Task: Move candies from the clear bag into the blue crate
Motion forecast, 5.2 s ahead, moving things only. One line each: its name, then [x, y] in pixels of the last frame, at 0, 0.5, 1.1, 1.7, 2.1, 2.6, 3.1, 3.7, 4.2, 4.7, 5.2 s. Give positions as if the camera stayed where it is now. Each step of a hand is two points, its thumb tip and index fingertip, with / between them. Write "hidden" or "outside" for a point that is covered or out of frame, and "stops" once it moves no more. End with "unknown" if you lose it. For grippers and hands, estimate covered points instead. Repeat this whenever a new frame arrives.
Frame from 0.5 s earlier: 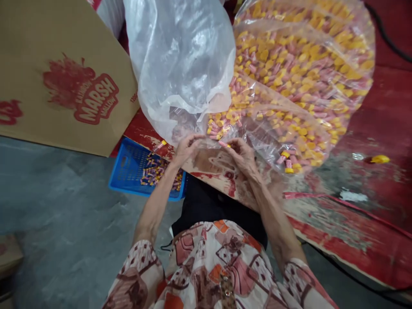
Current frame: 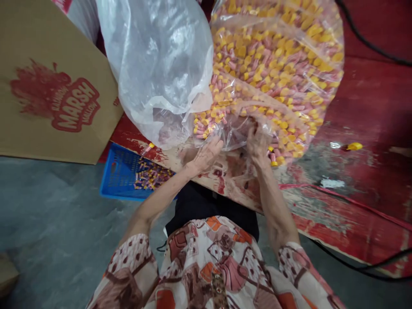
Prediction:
pink and yellow candy: hidden [244, 119] [219, 145] [216, 145] hidden hidden hidden hidden hidden hidden hidden
pink and yellow candy: hidden hidden hidden hidden hidden hidden [227, 139] [205, 140] hidden hidden hidden
pink and yellow candy: hidden hidden hidden hidden hidden hidden [252, 137] [252, 137] [250, 138] [217, 142] [220, 140]
left hand: [215, 150]/[220, 151] [214, 151]/[220, 148] [164, 126]/[166, 125] [188, 138]/[190, 137] [216, 154]/[223, 154] [171, 166]/[175, 161] [176, 108]/[175, 105] [200, 138]/[199, 139] [216, 147]/[215, 143] [154, 145]/[156, 144] unknown
right hand: [251, 125]/[246, 118] [243, 123]/[239, 125] [226, 148]/[223, 152] [222, 146]/[218, 148] [243, 139]/[237, 133] [251, 129]/[246, 128] [224, 139]/[227, 142] [214, 133]/[212, 142] [251, 138]/[249, 134] [216, 145]/[214, 144] [219, 138]/[221, 141]

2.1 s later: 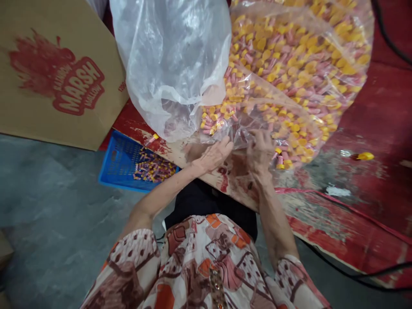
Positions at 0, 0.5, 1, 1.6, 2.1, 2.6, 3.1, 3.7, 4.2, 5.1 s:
pink and yellow candy: hidden hidden [234, 138] [212, 137] hidden hidden hidden hidden hidden hidden
pink and yellow candy: hidden hidden [260, 139] [260, 139] [258, 139] [224, 140] [227, 139] hidden hidden hidden
left hand: [221, 153]/[228, 153] [175, 161]/[179, 156] [184, 102]/[183, 99] [208, 134]/[206, 135] [221, 145]/[221, 142] [159, 138]/[161, 137] unknown
right hand: [250, 139]/[244, 133] [260, 131]/[254, 129] [231, 138]/[233, 141] [222, 131]/[219, 140] [259, 140]/[257, 135] [222, 143]/[220, 143] [226, 137]/[228, 140] [240, 134]/[234, 134] unknown

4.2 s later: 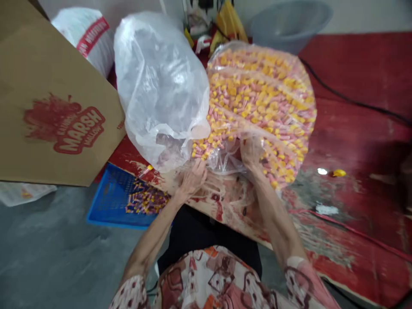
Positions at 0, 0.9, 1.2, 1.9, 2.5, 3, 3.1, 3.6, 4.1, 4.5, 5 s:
pink and yellow candy: hidden [232, 155] [220, 164] [227, 166] [208, 173] [193, 177] [180, 179] hidden hidden hidden hidden
pink and yellow candy: hidden hidden hidden hidden hidden hidden [242, 149] [218, 163] [215, 160] hidden hidden
left hand: [201, 170]/[207, 166] [170, 138]/[170, 133] [186, 157]/[181, 147] [210, 170]/[210, 165] [216, 173]/[218, 170] [197, 177]/[197, 176] [179, 181]/[179, 179] [178, 139]/[179, 136] [187, 152]/[181, 148] [216, 168]/[219, 170] [206, 171]/[209, 172]

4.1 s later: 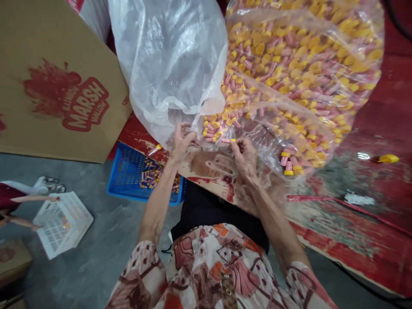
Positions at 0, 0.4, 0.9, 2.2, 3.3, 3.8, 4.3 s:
pink and yellow candy: hidden hidden [255, 130] [233, 147] hidden [190, 159] hidden
left hand: [198, 131]/[191, 126] [229, 149]/[233, 152] [218, 152]/[221, 153] [188, 129]/[193, 126] [230, 155]/[229, 153] [189, 160]/[190, 156] [193, 129]/[194, 125]
right hand: [230, 140]/[232, 147] [259, 138]/[254, 137] [249, 138]/[245, 134] [236, 151]/[231, 147] [275, 144]/[268, 139] [268, 136]/[264, 136] [241, 144]/[241, 146]

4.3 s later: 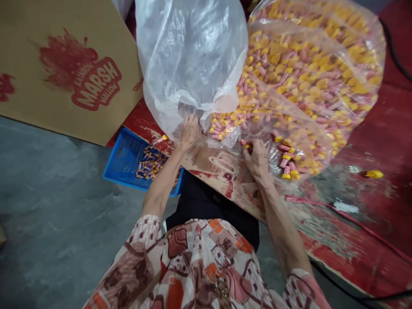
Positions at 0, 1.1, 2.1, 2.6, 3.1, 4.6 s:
pink and yellow candy: hidden hidden [269, 131] [267, 133] [231, 149] [182, 160]
left hand: [199, 124]/[201, 120] [228, 148]/[229, 149] [206, 134]/[206, 132] [224, 157]/[233, 155] [183, 128]/[184, 129] [190, 141]/[187, 142]

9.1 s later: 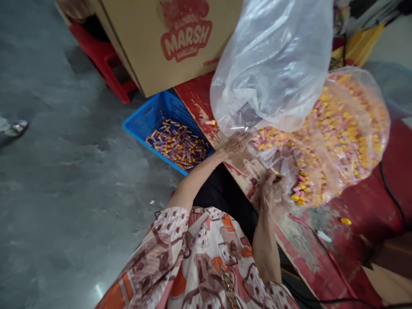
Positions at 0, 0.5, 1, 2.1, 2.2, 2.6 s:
pink and yellow candy: [276, 173] [281, 172] [264, 170] hidden hidden hidden
left hand: [245, 142]/[253, 137] [253, 150]/[260, 150] [264, 163]/[258, 162] [225, 128]/[227, 127] [232, 126]/[236, 123] [255, 156]/[256, 158]
right hand: [274, 172]/[272, 177] [280, 168]/[275, 174] [265, 171]/[263, 175] [263, 167]/[256, 165] [263, 167]/[256, 165] [267, 164]/[258, 163]

